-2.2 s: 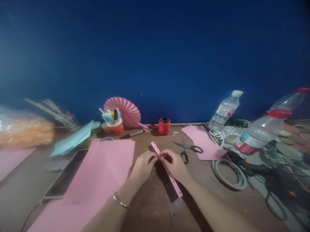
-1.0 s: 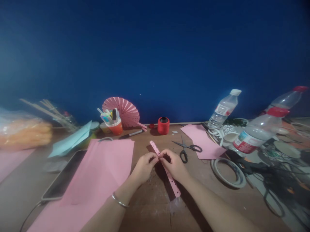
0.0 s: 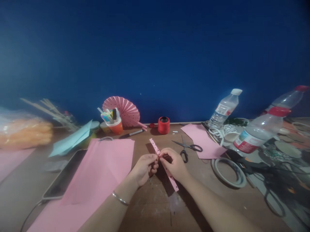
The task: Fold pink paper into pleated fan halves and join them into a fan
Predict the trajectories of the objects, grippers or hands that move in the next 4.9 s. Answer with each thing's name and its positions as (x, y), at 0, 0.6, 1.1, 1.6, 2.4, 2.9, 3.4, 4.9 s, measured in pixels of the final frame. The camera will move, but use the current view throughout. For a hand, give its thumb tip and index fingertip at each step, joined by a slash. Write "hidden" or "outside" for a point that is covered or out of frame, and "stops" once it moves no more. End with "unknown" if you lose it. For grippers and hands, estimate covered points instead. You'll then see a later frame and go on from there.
pleated pink paper with black dots: (162, 162) (162, 162) (163, 161) (162, 159) (153, 159) (153, 159) (155, 160) (161, 167)
left hand: (158, 157)/(158, 160) (158, 157)/(158, 160) (161, 156)/(161, 161) (158, 153)/(159, 157) (153, 151)/(155, 154) (153, 151)/(155, 154) (156, 154)/(157, 156) (159, 155)/(159, 160)
right hand: (163, 158)/(160, 157) (163, 159)/(160, 158) (164, 159)/(163, 161) (165, 160)/(165, 163) (165, 157)/(167, 160) (168, 151)/(169, 154) (165, 156)/(161, 152) (163, 160)/(163, 163)

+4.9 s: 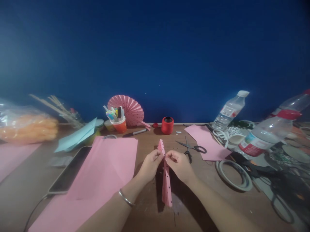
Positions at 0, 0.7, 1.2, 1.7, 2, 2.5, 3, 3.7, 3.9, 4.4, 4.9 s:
pleated pink paper with black dots: (165, 166) (162, 165) (161, 166) (160, 168) (160, 168) (161, 168) (161, 169) (160, 169) (158, 167) (156, 167) (157, 163)
left hand: (163, 154)/(164, 159) (162, 154)/(162, 158) (162, 153)/(161, 157) (162, 154)/(161, 158) (162, 154)/(161, 158) (162, 155)/(161, 158) (162, 155)/(161, 158) (160, 154)/(160, 158) (157, 153)/(157, 158) (154, 153)/(154, 157) (153, 150)/(153, 153)
right hand: (167, 159)/(167, 162) (168, 156)/(168, 161) (166, 157)/(166, 161) (165, 158)/(164, 163) (166, 158)/(165, 163) (166, 158)/(166, 163) (167, 160)/(166, 165) (167, 165)/(167, 169) (169, 170)/(169, 175) (167, 174)/(171, 179) (174, 159)/(169, 157)

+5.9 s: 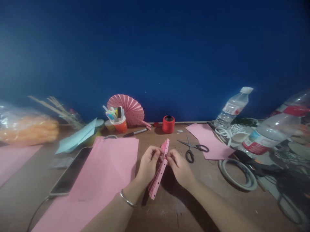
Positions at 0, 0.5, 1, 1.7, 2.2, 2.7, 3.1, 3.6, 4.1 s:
pleated pink paper with black dots: (162, 165) (164, 166) (163, 167) (162, 168) (162, 164) (163, 161) (159, 156) stops
left hand: (159, 152)/(161, 154) (159, 152)/(160, 156) (162, 154)/(160, 158) (160, 152)/(160, 155) (167, 161)/(163, 150) (165, 158)/(160, 157) (166, 159)/(162, 153) (167, 160)/(163, 153) (165, 155)/(160, 153)
right hand: (170, 157)/(168, 160) (170, 161)/(170, 161) (168, 164)/(170, 167) (169, 163)/(168, 164) (169, 157)/(168, 159) (173, 153)/(172, 154) (171, 156)/(171, 153) (168, 155)/(166, 156) (170, 154)/(168, 155)

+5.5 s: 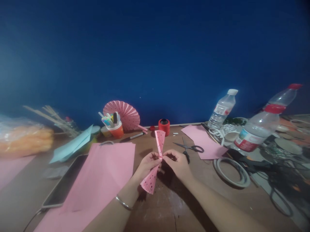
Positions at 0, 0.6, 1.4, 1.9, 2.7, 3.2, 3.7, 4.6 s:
pleated pink paper with black dots: (158, 160) (157, 161) (158, 162) (157, 164) (157, 166) (155, 167) (154, 167) (146, 160)
black-handled scissors: (188, 149) (188, 149) (188, 149) (188, 149) (188, 149) (188, 149) (189, 149) (173, 171)
left hand: (162, 160)/(159, 157) (161, 160)/(159, 157) (161, 160)/(160, 157) (162, 159)/(160, 158) (161, 163)/(163, 161) (160, 164)/(162, 159) (158, 164)/(161, 159) (150, 156)/(150, 150)
right hand: (166, 156)/(164, 157) (173, 153)/(173, 154) (166, 158)/(164, 159) (165, 158)/(165, 162) (168, 156)/(166, 161) (175, 149)/(174, 147) (191, 155)/(194, 151) (180, 180)/(183, 188)

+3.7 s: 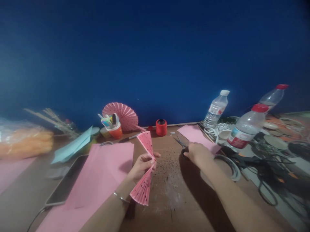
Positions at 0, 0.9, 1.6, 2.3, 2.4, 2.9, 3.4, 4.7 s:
pleated pink paper with black dots: (152, 165) (143, 158) (143, 160) (149, 163) stops
black-handled scissors: (185, 148) (168, 167) (167, 171) (165, 172) (164, 172) (165, 169) stops
left hand: (155, 161)/(158, 157) (147, 155)/(148, 149) (148, 157)/(148, 150) (154, 160)/(156, 154) (154, 160)/(157, 154) stops
right hand: (187, 153)/(190, 150) (175, 175)/(178, 183) (168, 182)/(175, 186) (159, 182)/(167, 178) (159, 181)/(165, 179) (161, 179)/(169, 180) (162, 178)/(171, 180) (164, 178)/(172, 180)

